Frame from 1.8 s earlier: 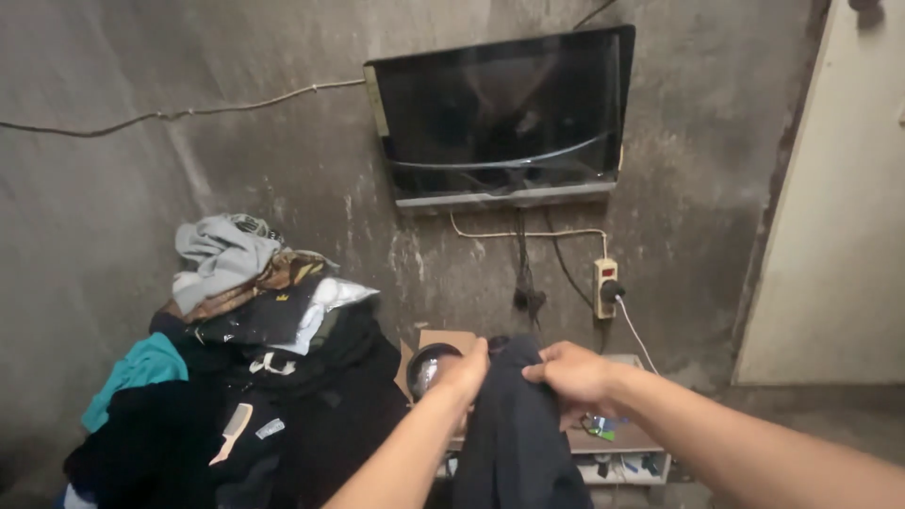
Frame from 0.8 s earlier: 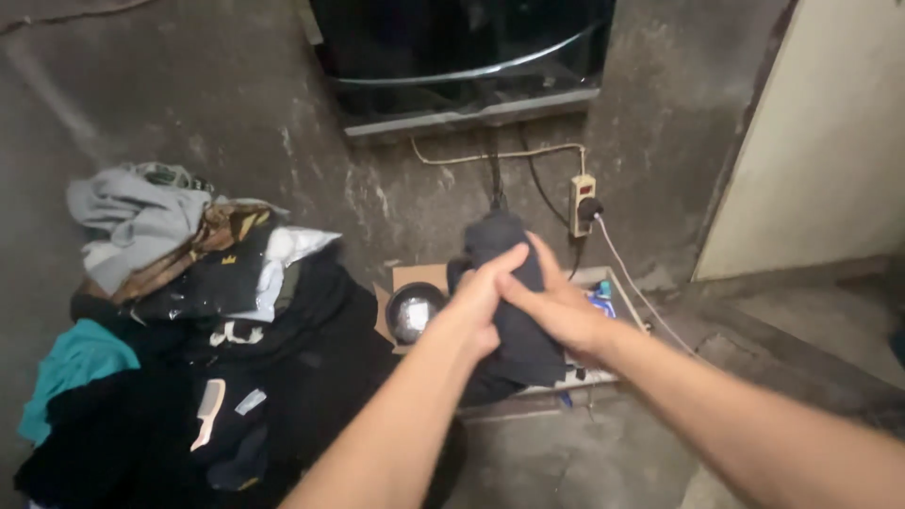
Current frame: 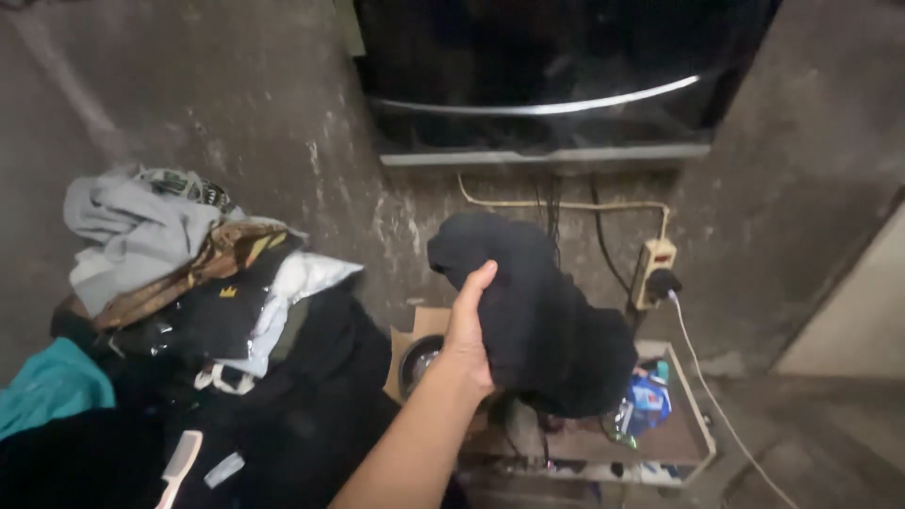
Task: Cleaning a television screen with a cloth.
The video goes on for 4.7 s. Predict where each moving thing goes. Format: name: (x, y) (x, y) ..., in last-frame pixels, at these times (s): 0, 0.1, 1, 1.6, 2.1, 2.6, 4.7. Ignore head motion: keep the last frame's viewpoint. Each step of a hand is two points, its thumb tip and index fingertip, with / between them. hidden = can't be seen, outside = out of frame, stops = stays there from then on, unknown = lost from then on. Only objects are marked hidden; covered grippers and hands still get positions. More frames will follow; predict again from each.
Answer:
dark cloth: (534, 318) (534, 307) (535, 284) (541, 276) (501, 68) (487, 74) (476, 86)
left hand: (489, 263)/(541, 274) (490, 253)/(540, 265) (510, 234)/(551, 259) (534, 236)/(557, 255) (416, 113)/(369, 111) (426, 131)/(389, 130) (394, 273)/(386, 276)

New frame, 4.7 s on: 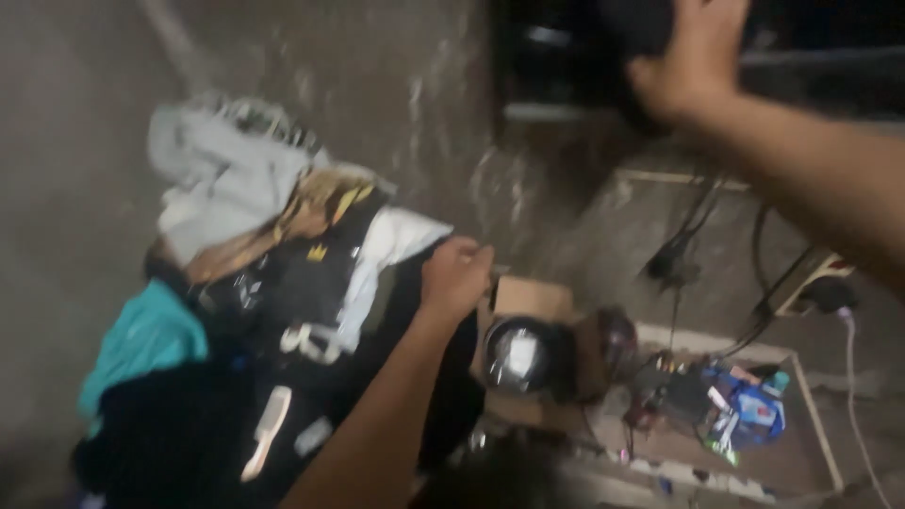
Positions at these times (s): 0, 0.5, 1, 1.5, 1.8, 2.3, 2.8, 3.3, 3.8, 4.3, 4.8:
dark cloth: (639, 31) (555, 101) (610, 42) (636, 31) (671, 102) outside outside outside outside outside outside
left hand: (490, 248)/(476, 247) (573, 74)/(552, 100) (632, 5)/(602, 29) outside/(611, 44) (706, 83)/(651, 96) (610, 3)/(646, 31) (569, 28)/(532, 25) (551, 43)/(525, 35) (550, 39)/(514, 46) (548, 49)/(527, 55) (552, 46)/(530, 47)
right hand: (642, 65)/outside outside unknown

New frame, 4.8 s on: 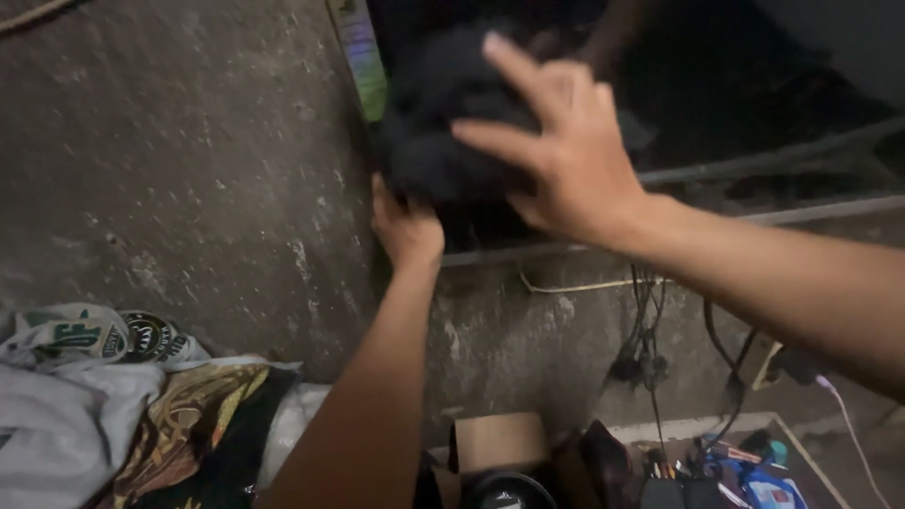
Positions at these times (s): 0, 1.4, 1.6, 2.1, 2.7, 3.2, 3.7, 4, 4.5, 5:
dark cloth: (467, 120) (527, 133) (526, 182) (519, 147) (521, 133) (508, 140) (493, 144) (490, 126) (478, 133) (483, 101)
left hand: (407, 169)/(388, 167) (468, 209)/(435, 102) (417, 198)/(436, 98) (475, 227)/(433, 112) (474, 221)/(424, 105) (484, 213)/(434, 106) (482, 209)/(461, 116) (469, 234)/(434, 136) (470, 224)/(427, 133) (468, 233)/(424, 132)
right hand: (516, 186)/(465, 135) (572, 202)/(544, 113) (586, 243)/(530, 179) (566, 215)/(536, 137) (566, 197)/(544, 118) (551, 188)/(546, 106) (526, 194)/(521, 131) (520, 168)/(523, 86) (503, 174)/(513, 101) (509, 137)/(518, 72)

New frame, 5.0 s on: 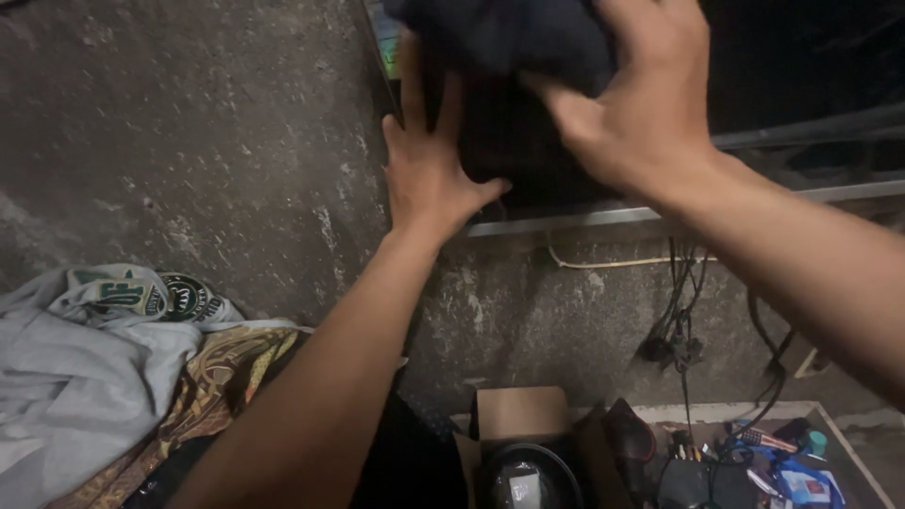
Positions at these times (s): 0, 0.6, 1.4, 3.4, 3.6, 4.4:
dark cloth: (512, 31) (485, 72) (504, 100) (630, 65) (587, 53) (581, 55)
left hand: (496, 187)/(451, 74) (506, 183)/(458, 84) (505, 141)/(451, 36) (555, 123)/outside (551, 131)/outside (568, 81)/outside
right hand: (541, 75)/outside (521, 137)/(506, 40) (559, 166)/(519, 89) unknown

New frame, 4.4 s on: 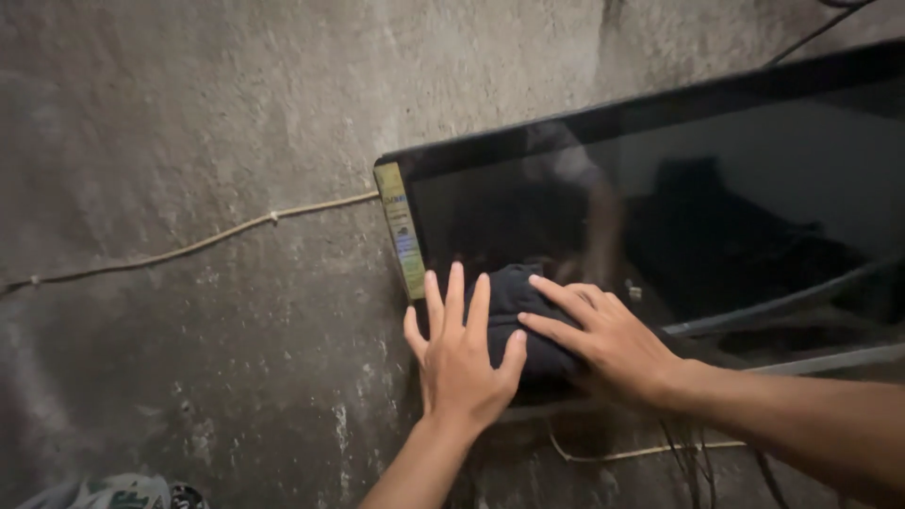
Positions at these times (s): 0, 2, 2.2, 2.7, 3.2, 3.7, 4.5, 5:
dark cloth: (526, 322) (532, 337) (531, 299) (527, 330) (534, 337) (541, 350) (547, 317) (541, 322)
right hand: (580, 371)/(522, 315) (584, 359)/(527, 312) (581, 349)/(534, 305) (582, 374)/(526, 325) (582, 390)/(529, 341) (584, 391)/(545, 343) (592, 369)/(556, 313) (592, 364)/(565, 309)

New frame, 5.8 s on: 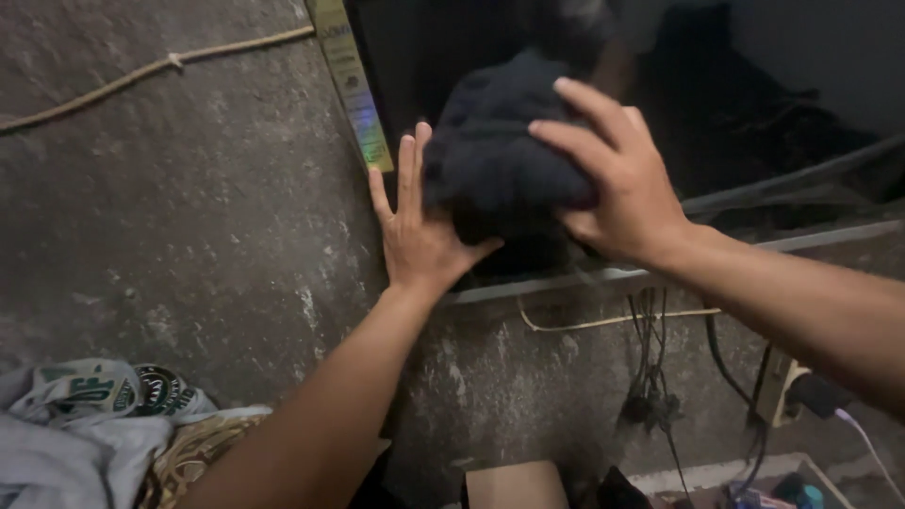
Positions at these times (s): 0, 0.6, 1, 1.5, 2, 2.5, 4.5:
dark cloth: (509, 139) (503, 166) (511, 138) (519, 138) (496, 138) (501, 123) (483, 114)
left hand: (505, 241)/(444, 140) (508, 232)/(468, 131) (480, 256)/(459, 133) (473, 262)/(459, 140) (475, 258)/(450, 145) stops
right hand: (564, 210)/(534, 143) (551, 236)/(525, 150) (557, 213)/(548, 119) (570, 200)/(562, 118) (559, 178)/(561, 95) (550, 174)/(553, 99) (530, 150)/(534, 103)

